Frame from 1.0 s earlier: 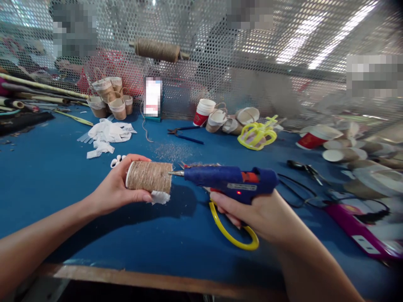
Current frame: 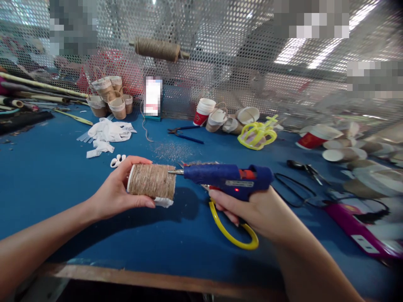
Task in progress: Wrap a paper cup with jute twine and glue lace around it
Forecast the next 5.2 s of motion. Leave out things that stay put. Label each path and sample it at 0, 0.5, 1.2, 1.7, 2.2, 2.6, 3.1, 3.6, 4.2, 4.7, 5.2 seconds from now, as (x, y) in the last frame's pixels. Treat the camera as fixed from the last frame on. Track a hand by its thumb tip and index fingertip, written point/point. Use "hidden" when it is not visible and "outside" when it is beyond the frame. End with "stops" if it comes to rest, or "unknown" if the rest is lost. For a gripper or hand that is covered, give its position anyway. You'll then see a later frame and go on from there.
twine-wrapped paper cup: (152, 182) (151, 180) (153, 183) (151, 179) (148, 173) (151, 180) (151, 175) (152, 174) (152, 172) (159, 180) (175, 171)
blue hot glue gun: (229, 179) (229, 178) (228, 177) (227, 181) (224, 184) (226, 175) (224, 159) (219, 154) (216, 162) stops
white lace strip: (163, 202) (162, 201) (164, 206) (162, 198) (161, 191) (164, 200) (163, 195) (164, 191) (165, 191) (168, 192) (173, 183)
left hand: (156, 204)/(149, 167) (155, 202)/(148, 166) (155, 207)/(149, 167) (158, 198)/(149, 167) (155, 191)/(145, 165) (157, 204)/(147, 167) (156, 195)/(146, 164) (152, 183)/(148, 165) (147, 175)/(150, 164) (155, 180)/(161, 171) (165, 204)/(157, 183)
right hand: (206, 190)/(220, 205) (207, 191)/(218, 202) (206, 190)/(217, 202) (204, 193)/(219, 208) (203, 196)/(217, 208) (205, 187)/(217, 203) (210, 171)/(217, 179) (213, 158)/(218, 168) (178, 195)/(167, 187) (175, 193)/(173, 193) (183, 182)/(188, 190)

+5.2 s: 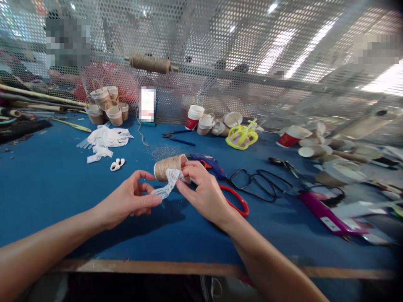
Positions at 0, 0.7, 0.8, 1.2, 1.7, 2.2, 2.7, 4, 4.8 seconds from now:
twine-wrapped paper cup: (171, 169) (165, 188) (163, 189) (161, 199) (160, 206) (158, 213) (157, 219) (157, 191) (156, 192)
white lace strip: (170, 180) (165, 183) (161, 184) (158, 189) (160, 195) (160, 205) (160, 211) (164, 182) (165, 185)
left hand: (164, 197)/(155, 181) (149, 171)/(145, 175) (147, 170)/(144, 173) (146, 173)/(142, 170) (148, 178)/(145, 176) (152, 184)/(148, 185) (155, 188)/(150, 189) (163, 205)/(158, 170) (163, 208)/(155, 169)
right hand: (178, 179)/(183, 185) (172, 189)/(174, 192) (172, 191)/(174, 194) (172, 199)/(171, 202) (173, 207)/(174, 209) (171, 212)/(174, 219) (171, 220)/(177, 226) (171, 196)/(169, 196) (168, 193)/(167, 189)

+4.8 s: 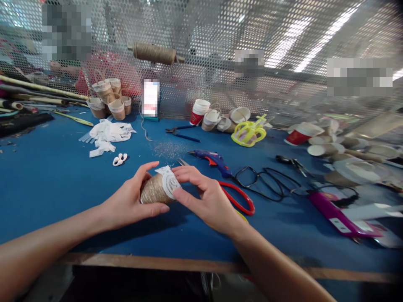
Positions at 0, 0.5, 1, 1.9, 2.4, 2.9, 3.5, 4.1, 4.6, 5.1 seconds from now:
white lace strip: (169, 181) (172, 185) (173, 188) (173, 188) (173, 188) (173, 187) (174, 183) (177, 183) (180, 186) (175, 181)
left hand: (167, 205)/(158, 165) (165, 206)/(159, 163) (165, 209)/(162, 165) (164, 208)/(163, 165) (165, 209)/(163, 165) (164, 207)/(162, 165) (167, 208)/(167, 164) (170, 190)/(162, 169) (170, 201)/(163, 168) (165, 179)/(162, 173)
right hand: (172, 189)/(172, 185) (186, 171)/(183, 171) (186, 169)/(184, 174) (187, 169)/(188, 173) (188, 169)/(189, 169) (189, 168)/(194, 173) (172, 184)/(178, 193) (181, 173)/(180, 183) (179, 175)/(181, 190) (178, 178)/(178, 187)

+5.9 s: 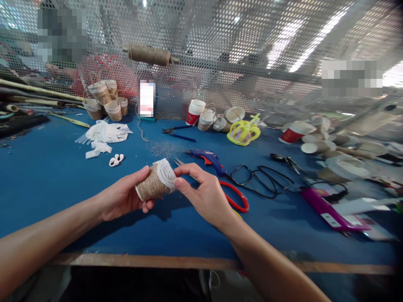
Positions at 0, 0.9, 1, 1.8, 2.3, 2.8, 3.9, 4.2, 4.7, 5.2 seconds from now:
twine-wrapped paper cup: (156, 182) (152, 177) (152, 176) (151, 175) (155, 177) (157, 182) (157, 177) (162, 174) (168, 176) (164, 180)
white lace strip: (166, 174) (163, 170) (162, 168) (161, 167) (165, 169) (168, 175) (168, 172) (173, 166) (179, 166) (174, 169)
left hand: (151, 167)/(165, 179) (143, 159)/(164, 179) (142, 158)/(164, 177) (142, 157)/(162, 176) (148, 163)/(162, 173) (162, 191)/(156, 164) (160, 191)/(155, 161) (160, 164)/(163, 169) (165, 164)/(175, 174) (157, 164)/(175, 185)
right hand: (171, 179)/(173, 177) (187, 163)/(186, 166) (186, 164)/(185, 167) (183, 166)/(181, 168) (187, 167)/(194, 171) (172, 179)/(171, 180) (182, 167)/(175, 173) (183, 168)/(174, 171) (207, 155)/(182, 172) (188, 163)/(181, 175)

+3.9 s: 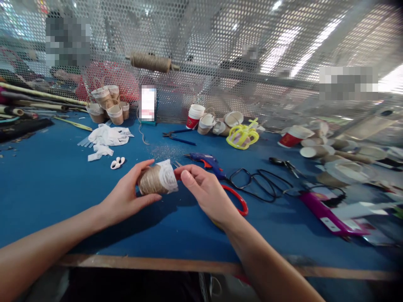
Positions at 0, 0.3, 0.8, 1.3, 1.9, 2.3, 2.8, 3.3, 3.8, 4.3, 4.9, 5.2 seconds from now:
twine-wrapped paper cup: (157, 180) (162, 177) (168, 179) (164, 183) (161, 181) (161, 181) (163, 184) (163, 184) (151, 193) (159, 179) (156, 186) (155, 179)
white lace strip: (167, 175) (173, 169) (179, 169) (174, 172) (173, 170) (170, 173) (171, 176) (170, 175) (154, 189) (166, 211) (168, 195) (166, 185)
left hand: (161, 194)/(156, 164) (160, 167)/(163, 172) (165, 167)/(175, 177) (157, 167)/(174, 188) (153, 164)/(174, 190) (167, 188)/(162, 176) (168, 199)/(161, 175) (168, 201)/(160, 167) (157, 171)/(151, 177) (160, 213)/(161, 215) (165, 187)/(163, 176) (162, 179)/(159, 170)
right hand: (181, 170)/(175, 176) (182, 171)/(174, 174) (205, 159)/(182, 175) (187, 167)/(180, 178) (185, 171)/(179, 179) (174, 184)/(172, 182) (174, 182)/(175, 187) (173, 181)/(178, 191) (160, 201)/(168, 208) (170, 185)/(175, 194) (170, 188)/(170, 190) (180, 180)/(181, 180)

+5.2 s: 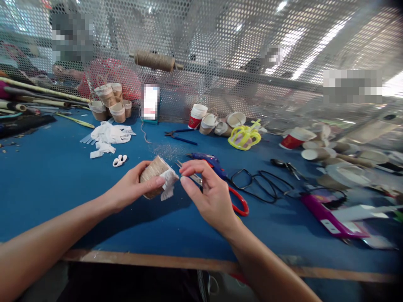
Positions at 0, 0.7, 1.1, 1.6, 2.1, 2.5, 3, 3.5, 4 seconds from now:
twine-wrapped paper cup: (157, 177) (158, 181) (156, 178) (155, 173) (152, 167) (151, 167) (153, 169) stops
blue hot glue gun: (209, 159) (209, 159) (211, 147) (214, 163) (211, 173) (212, 173) (212, 171) (208, 165) (209, 166)
white lace strip: (168, 184) (168, 196) (166, 192) (164, 188) (161, 181) (160, 182) (162, 184) stops
left hand: (165, 177)/(162, 168) (167, 193)/(160, 176) (165, 189)/(157, 172) (164, 185)/(157, 169) (162, 178)/(152, 165) (162, 178)/(151, 165) (162, 180)/(153, 166) stops
right hand: (183, 178)/(184, 178) (217, 154)/(219, 160) (209, 160)/(212, 158) (200, 181)/(202, 183) (199, 189)/(203, 193) (199, 188)/(202, 191) (199, 186)/(203, 188) (198, 182)/(214, 196) (198, 183)/(209, 194)

